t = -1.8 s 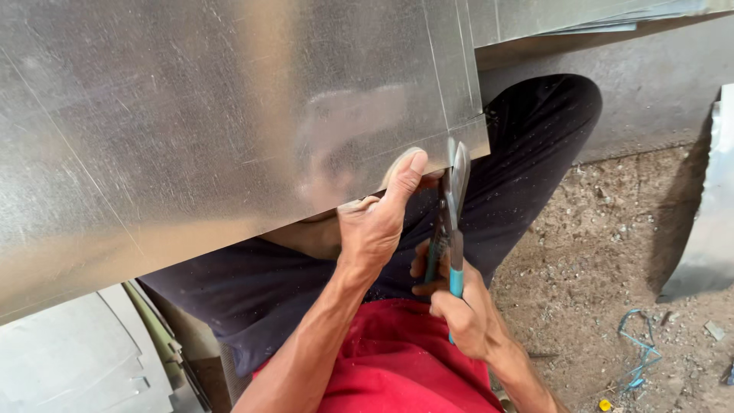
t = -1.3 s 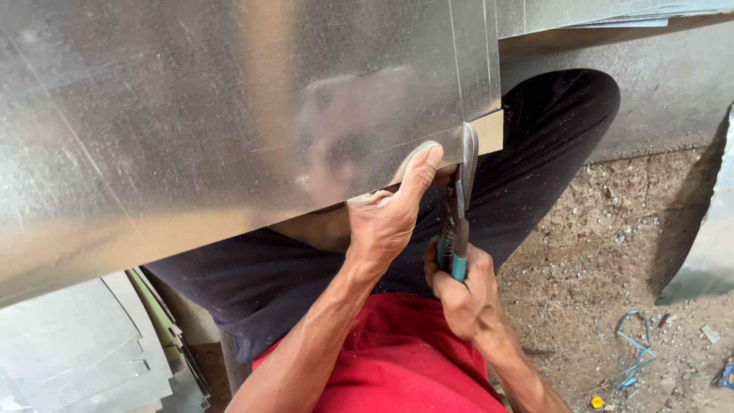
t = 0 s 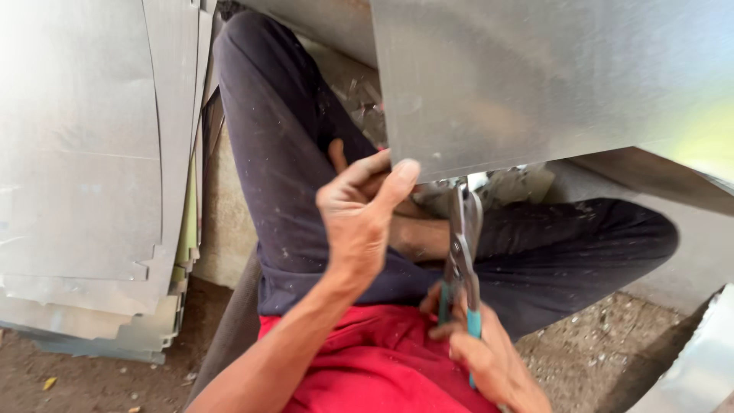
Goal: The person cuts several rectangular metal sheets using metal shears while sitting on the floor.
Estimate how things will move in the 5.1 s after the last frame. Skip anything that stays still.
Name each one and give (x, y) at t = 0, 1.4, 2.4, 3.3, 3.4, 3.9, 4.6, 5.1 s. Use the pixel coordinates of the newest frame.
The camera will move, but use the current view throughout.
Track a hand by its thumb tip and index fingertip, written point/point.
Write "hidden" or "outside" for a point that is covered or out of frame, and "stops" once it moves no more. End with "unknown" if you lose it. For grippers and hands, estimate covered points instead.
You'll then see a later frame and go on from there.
metal shears with teal handles: (462, 262) (516, 272) (532, 280) (474, 244) (473, 243) (482, 247) (534, 268) (516, 257)
rectangular metal sheet: (562, 69) (428, 67) (430, 57) (575, 82) (574, 83) (573, 97) (421, 51) (440, 73)
left hand: (405, 166)/(405, 154) (518, 196)/(510, 186) (532, 212)/(526, 207) (442, 186)/(449, 174) (438, 188)/(446, 177) (441, 195)/(444, 188) (520, 183)/(511, 176) (531, 201)/(529, 185)
right hand: (454, 337)/(430, 295) (486, 325)/(473, 284) (502, 314)/(497, 305) (465, 319)/(443, 271) (469, 316)/(449, 267) (485, 306)/(478, 300) (500, 325)/(486, 277) (482, 309)/(473, 277)

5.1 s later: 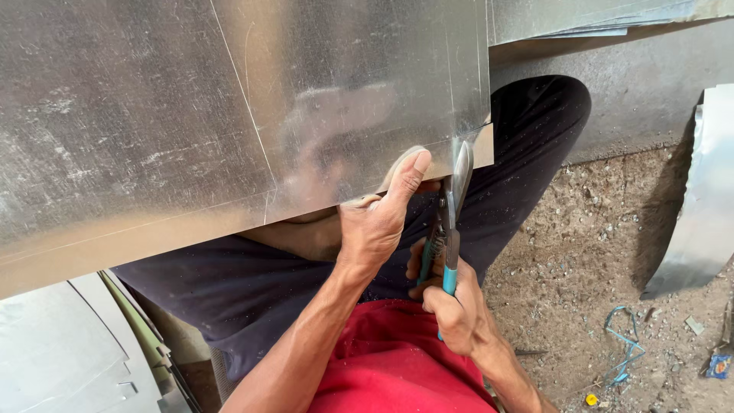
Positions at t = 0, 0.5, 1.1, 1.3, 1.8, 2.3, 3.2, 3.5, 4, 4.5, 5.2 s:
metal shears with teal handles: (450, 224) (446, 225) (466, 228) (466, 206) (437, 216) (404, 227) (358, 218) (366, 225) (455, 224) (446, 218) (437, 226)
rectangular metal sheet: (235, 109) (134, 78) (62, 32) (39, 35) outside outside hidden hidden hidden hidden hidden
rectangular metal sheet: (591, 15) (591, 15) (591, 15) (591, 15) (591, 15) outside (360, 31) (338, 30) (266, 85) (252, 98) (228, 80)
left hand: (421, 170)/(418, 152) (390, 164)/(391, 152) (408, 241)/(384, 179) (367, 190)/(377, 191) (16, 224)/(39, 186) (223, 192)/(241, 190) (253, 177)/(266, 174) (212, 100)/(241, 149) (417, 169)/(418, 156) (420, 173)/(416, 159) (312, 181)/(319, 181)
right hand: (435, 295)/(419, 263) (467, 278)/(466, 265) (459, 255)/(452, 246) (462, 263)/(455, 251) unknown

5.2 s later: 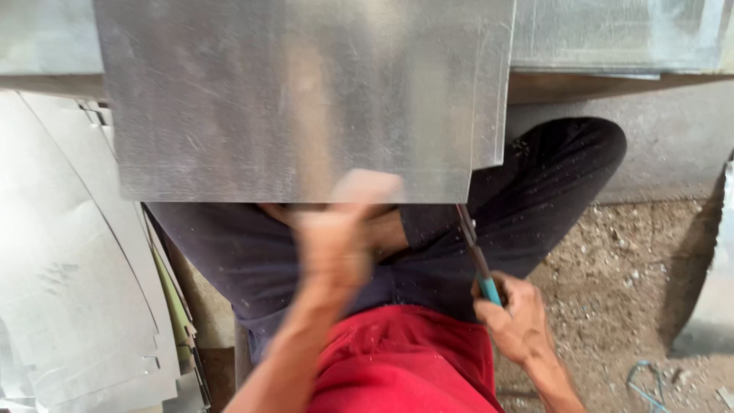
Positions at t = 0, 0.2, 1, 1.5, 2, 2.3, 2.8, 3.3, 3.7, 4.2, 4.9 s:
metal shears with teal handles: (475, 250) (477, 258) (418, 239) (436, 244) (486, 236) (485, 233) (492, 228) (476, 245) (440, 250) (374, 232) (381, 224)
rectangular metal sheet: (310, 92) (344, 106) (467, 90) (473, 85) (285, 121) (286, 129) (271, 110) (245, 111) (428, 59) (421, 65) (425, 60)
left hand: (366, 191)/(371, 192) (182, 179)/(203, 170) (356, 206)/(359, 198) (347, 111)/(357, 141) (466, 178)/(460, 164) (467, 180)/(460, 166) (454, 170)/(457, 172) (139, 173)/(154, 152) (325, 162)/(340, 176) (301, 190)/(303, 174) (276, 73)/(288, 132)
right hand: (480, 305)/(480, 299) (472, 320)/(465, 316) (428, 315)/(415, 290) (453, 305)/(450, 298) (474, 306)/(454, 270) (472, 300)/(456, 264) (509, 275)/(508, 273) (477, 291)/(477, 290) (439, 322)/(423, 306) (378, 309)/(360, 270) (390, 297)/(397, 297)

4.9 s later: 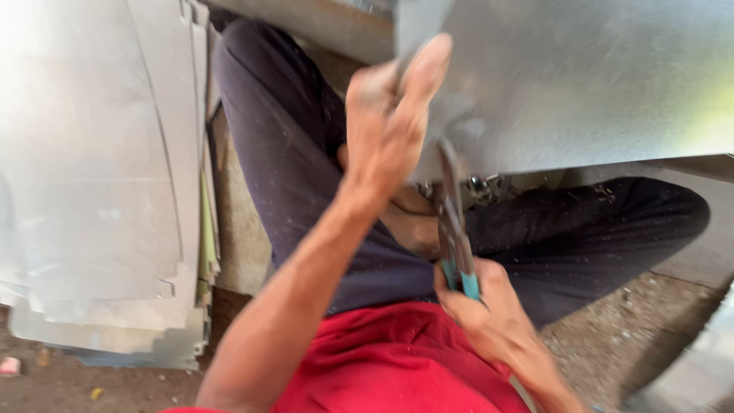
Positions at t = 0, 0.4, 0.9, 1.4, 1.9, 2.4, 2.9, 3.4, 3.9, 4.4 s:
metal shears with teal handles: (454, 224) (550, 274) (534, 256) (536, 270) (499, 257) (460, 237) (462, 231) (527, 277) (528, 251) (516, 253)
rectangular metal sheet: (573, 75) (406, 81) (416, 89) (386, 62) (520, 88) (581, 92) (575, 97) (397, 68) (401, 72) (395, 2)
left hand: (436, 42)/(416, 107) (521, 199)/(520, 185) (535, 207)/(531, 189) (552, 203)/(542, 187) (336, 142)/(351, 131) (432, 178)/(433, 170) (451, 90)/(424, 141) (540, 197)/(534, 181) (548, 197)/(539, 180) (532, 172)/(526, 174)
right hand: (448, 298)/(451, 299) (522, 336)/(503, 287) (506, 320)/(495, 300) (526, 318)/(520, 307) (489, 319)/(483, 316) (456, 313)/(436, 279) (459, 299)/(461, 304) (506, 328)/(490, 286) (504, 311)/(490, 276) (528, 302)/(533, 290)

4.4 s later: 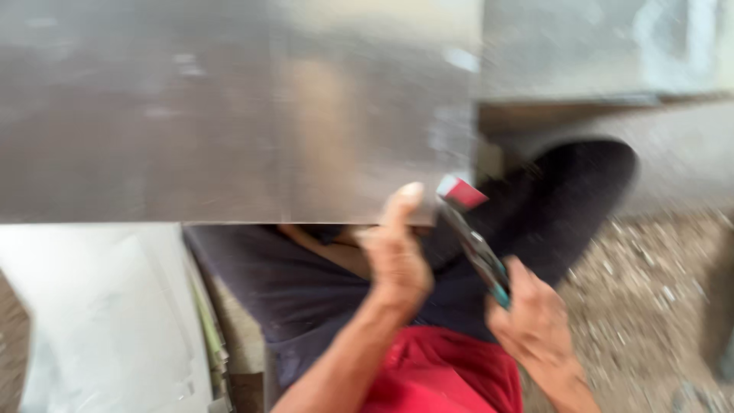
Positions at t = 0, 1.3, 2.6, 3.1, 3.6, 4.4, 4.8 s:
metal shears with teal handles: (475, 250) (464, 255) (432, 273) (422, 259) (427, 252) (504, 260) (500, 255)
rectangular metal sheet: (241, 103) outside hidden hidden hidden hidden hidden
rectangular metal sheet: (602, 48) (602, 48) (449, 57) (453, 97) (458, 100) (330, 137) (325, 132)
left hand: (415, 181)/(418, 182) (196, 213)/(204, 180) (342, 218)/(339, 196) (360, 222)/(362, 210) (337, 139)/(342, 180) (479, 208)/(475, 195) (469, 195)/(460, 182)
right hand: (501, 294)/(503, 281) (472, 308)/(461, 296) (450, 339)/(431, 313) (432, 329)/(414, 292) (439, 314)/(439, 314) (492, 319)/(476, 283) (503, 309)/(501, 304)

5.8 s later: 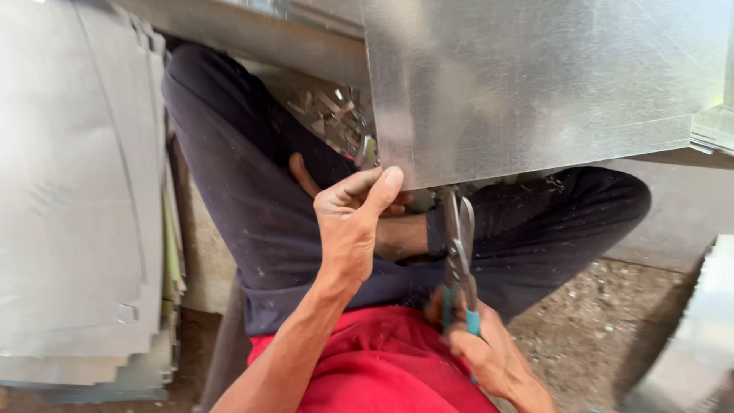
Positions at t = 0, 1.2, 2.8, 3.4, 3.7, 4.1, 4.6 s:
metal shears with teal handles: (459, 266) (491, 265) (486, 255) (421, 248) (404, 222) (409, 220) (467, 258)
rectangular metal sheet: (550, 80) (436, 81) (284, 56) (508, 69) (481, 65) (482, 68) (331, 57)
left hand: (385, 181)/(390, 176) (430, 151)/(426, 182) (156, 117)/(175, 98) (356, 161)/(359, 152) (357, 167)/(361, 157) (360, 121)/(361, 131) (412, 153)/(413, 174)
right hand: (456, 334)/(440, 314) (489, 328)/(467, 289) (481, 305)/(478, 304) (420, 318)/(399, 289) (404, 296)/(382, 259) (402, 282)/(404, 286) (456, 316)/(436, 285)

